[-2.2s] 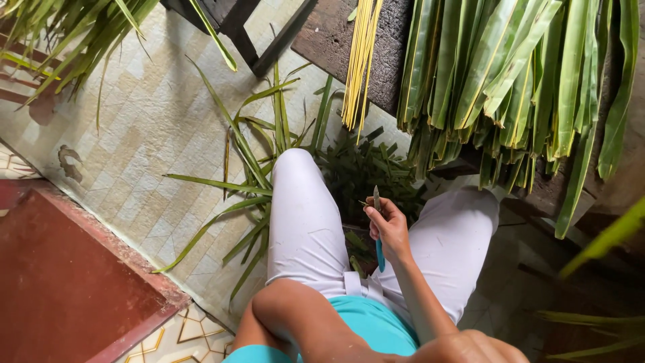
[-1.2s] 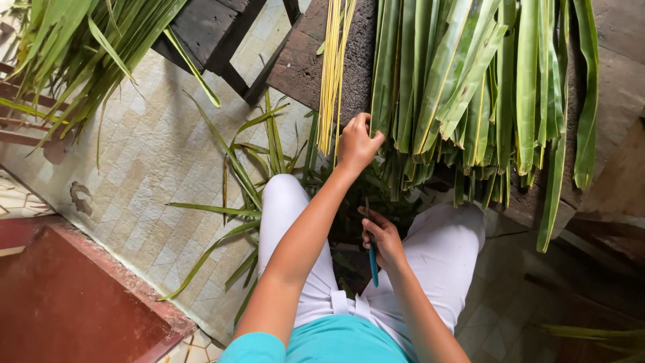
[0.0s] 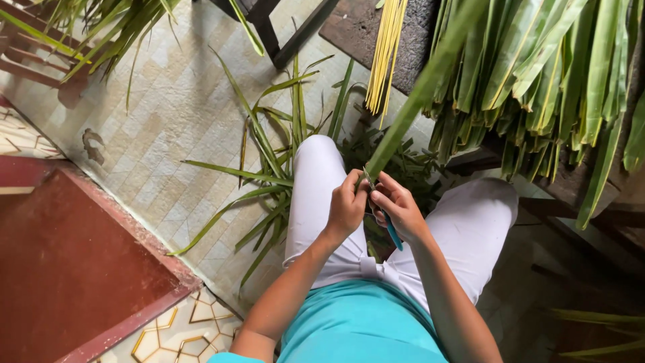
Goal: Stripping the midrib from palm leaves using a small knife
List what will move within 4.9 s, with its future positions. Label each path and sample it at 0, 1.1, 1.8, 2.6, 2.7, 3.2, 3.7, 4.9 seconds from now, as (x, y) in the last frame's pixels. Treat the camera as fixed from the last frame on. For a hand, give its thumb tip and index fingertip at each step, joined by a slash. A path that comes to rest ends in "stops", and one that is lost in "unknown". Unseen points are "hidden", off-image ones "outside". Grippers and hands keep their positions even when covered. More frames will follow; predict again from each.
small knife with teal handle: (385, 214) (411, 217) (415, 217) (421, 203) (416, 202) (435, 195) (409, 209) (404, 207)
long green palm leaf: (425, 86) (453, 89) (453, 96) (475, 104) (464, 103) (474, 105) (450, 104) (437, 123)
left hand: (366, 180)/(371, 185) (379, 199)/(383, 186) (377, 207)/(380, 198) (384, 202)/(382, 175) (396, 208)/(386, 168) (370, 207)/(380, 192) (381, 195)/(388, 174) (375, 198)/(381, 173)
right hand: (372, 192)/(372, 165) (403, 192)/(405, 167) (410, 192)/(411, 164) (414, 178)/(422, 152) (406, 183)/(416, 157) (430, 168)/(440, 142) (402, 185)/(411, 157) (402, 183)/(413, 155)

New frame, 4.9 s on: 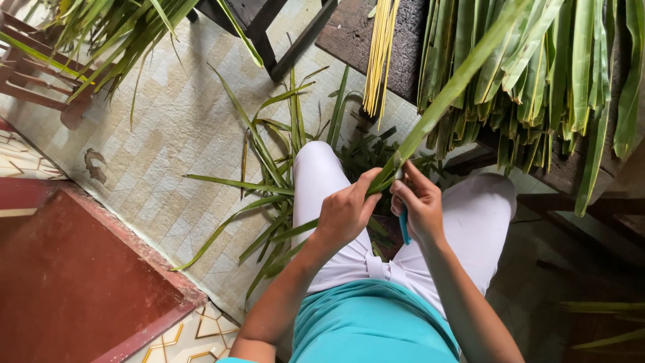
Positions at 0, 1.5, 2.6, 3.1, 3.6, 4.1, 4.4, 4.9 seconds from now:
small knife with teal handle: (402, 206) (404, 206) (406, 199) (419, 191) (408, 198) (436, 165) (422, 175) (374, 180)
long green palm leaf: (428, 121) (410, 145) (385, 179) (385, 189) (377, 185) (352, 191) (318, 176) (336, 163)
left hand: (373, 197)/(377, 172) (376, 197)/(378, 184) (374, 205)/(373, 187) (373, 202)/(376, 196) (393, 178)/(398, 173) (349, 198)/(355, 193) (333, 173)/(332, 165) (342, 165)/(344, 161)
right hand: (398, 182)/(408, 155) (401, 182)/(411, 156) (403, 175)/(414, 148) (418, 167)/(431, 140) (405, 175)/(416, 147) (440, 143)/(455, 114) (424, 156)/(435, 127) (361, 163)/(376, 134)

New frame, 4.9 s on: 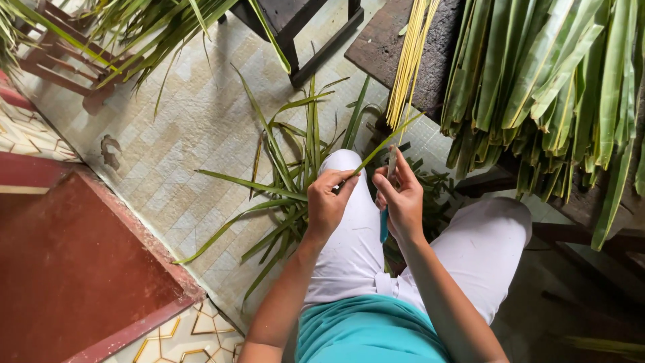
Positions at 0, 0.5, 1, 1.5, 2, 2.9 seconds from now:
small knife with teal handle: (388, 194) (370, 187) (342, 191) (379, 192) (406, 221) (410, 218)
long green palm leaf: (353, 173) (347, 177) (267, 159) (357, 179) (388, 190) (383, 205)
left hand: (359, 176)/(360, 171) (356, 176)/(357, 171) (271, 162)/(278, 158) (355, 182)/(359, 180) (385, 192)/(387, 198) (382, 208)/(385, 215)
right hand: (377, 175)/(394, 148) (356, 168)/(370, 143) (324, 176)/(341, 150) (373, 172)/(376, 147) (405, 203)/(409, 174) (407, 200)/(406, 172)

